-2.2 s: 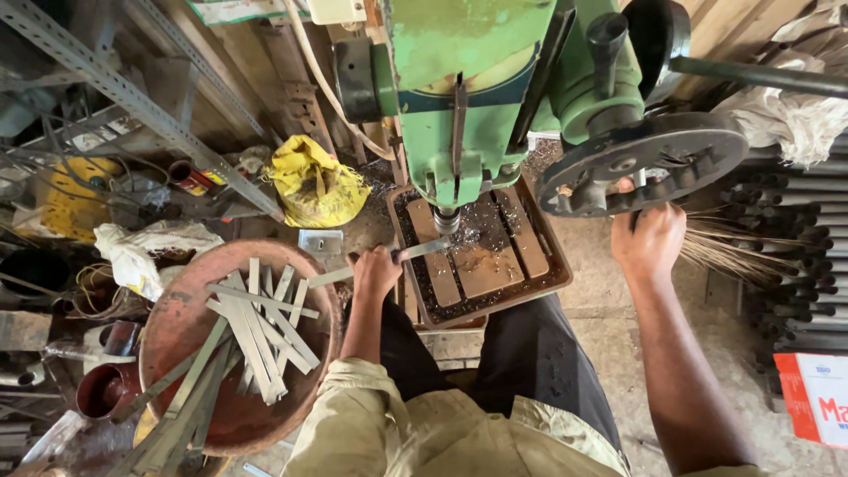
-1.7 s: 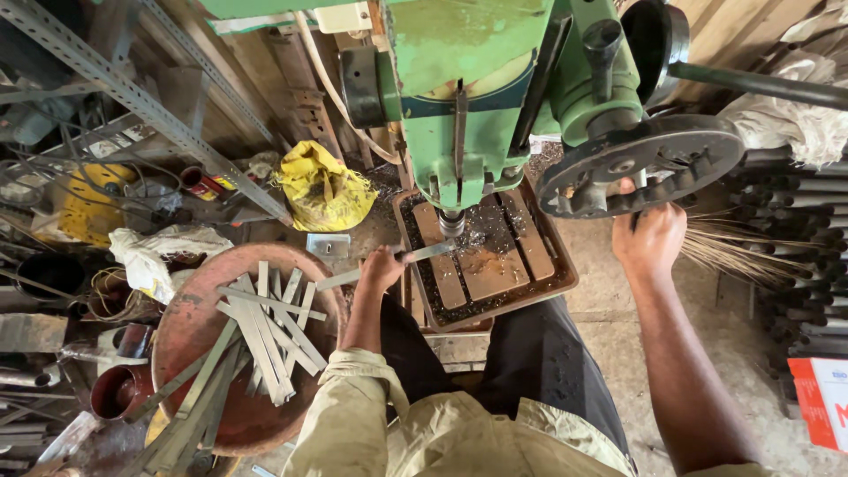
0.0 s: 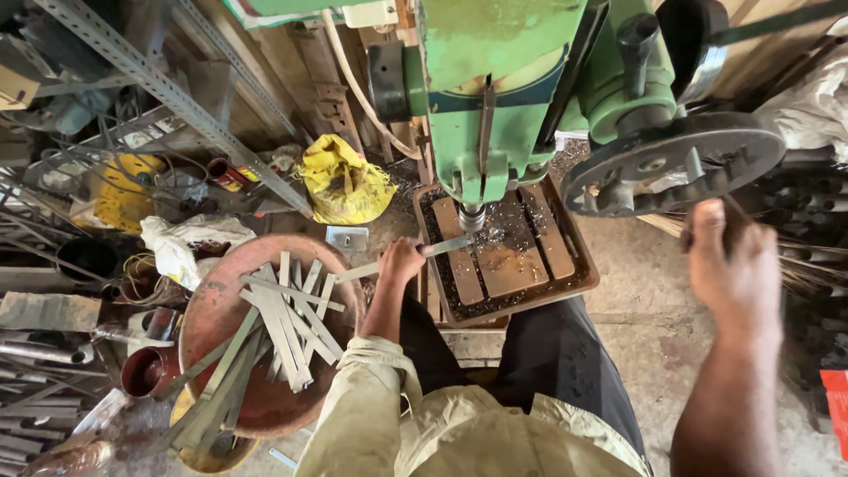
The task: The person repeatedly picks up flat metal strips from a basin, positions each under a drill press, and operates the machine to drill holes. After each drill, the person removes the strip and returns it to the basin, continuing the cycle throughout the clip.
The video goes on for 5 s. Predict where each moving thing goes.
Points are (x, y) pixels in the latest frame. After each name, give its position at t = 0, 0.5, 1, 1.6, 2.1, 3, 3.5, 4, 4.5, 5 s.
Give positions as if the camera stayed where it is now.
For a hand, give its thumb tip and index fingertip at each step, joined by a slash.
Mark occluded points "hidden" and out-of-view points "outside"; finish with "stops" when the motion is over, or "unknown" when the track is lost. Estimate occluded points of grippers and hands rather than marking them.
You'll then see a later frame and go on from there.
flat metal strip: (404, 258) (346, 364) hidden hidden hidden hidden hidden hidden hidden hidden
flat metal strip: hidden hidden hidden (313, 322) (346, 273) (423, 261) stops
drill press feed lever with black knobs: (709, 41) hidden hidden hidden (755, 62) (745, 55) (759, 47) (747, 51) (757, 61) (742, 59)
left hand: (424, 251)/(416, 256) (344, 362)/(333, 366) (342, 320)/(321, 311) (327, 343)/(315, 335) (364, 291)/(352, 277) (450, 248)/(426, 256) (454, 246)/(433, 244) (452, 249)/(423, 253) stops

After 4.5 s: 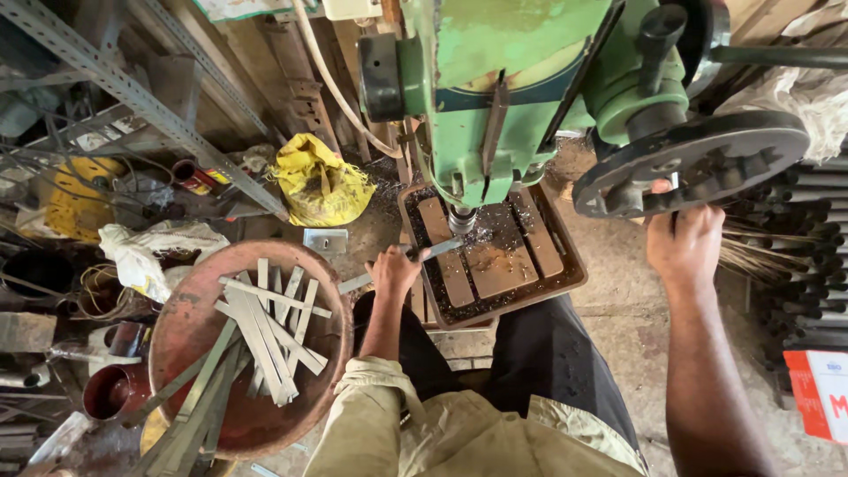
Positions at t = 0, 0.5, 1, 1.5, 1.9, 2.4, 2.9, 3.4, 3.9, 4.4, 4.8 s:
drill press feed lever with black knobs: (712, 53) (697, 51) (689, 51) (650, 58) (642, 51) (637, 50) (639, 64) (650, 66) (673, 67) (689, 64) (677, 62)
left hand: (429, 249)/(401, 258) (430, 249)/(399, 258) (429, 248)/(406, 246) (425, 250)/(405, 242) (425, 244)/(405, 237) (424, 244)/(408, 237) (425, 249)/(408, 240) (422, 254)/(407, 245) (423, 254)/(403, 257) stops
right hand: (659, 199)/(666, 190) (662, 192)/(665, 188) (658, 187)/(654, 172) (644, 179)/(648, 168) (643, 170)/(648, 174) (638, 166)/(642, 173) (637, 181)/(642, 177) (637, 186)/(644, 174) (639, 192)/(642, 174) (645, 184)/(648, 177) (644, 184)/(644, 183)

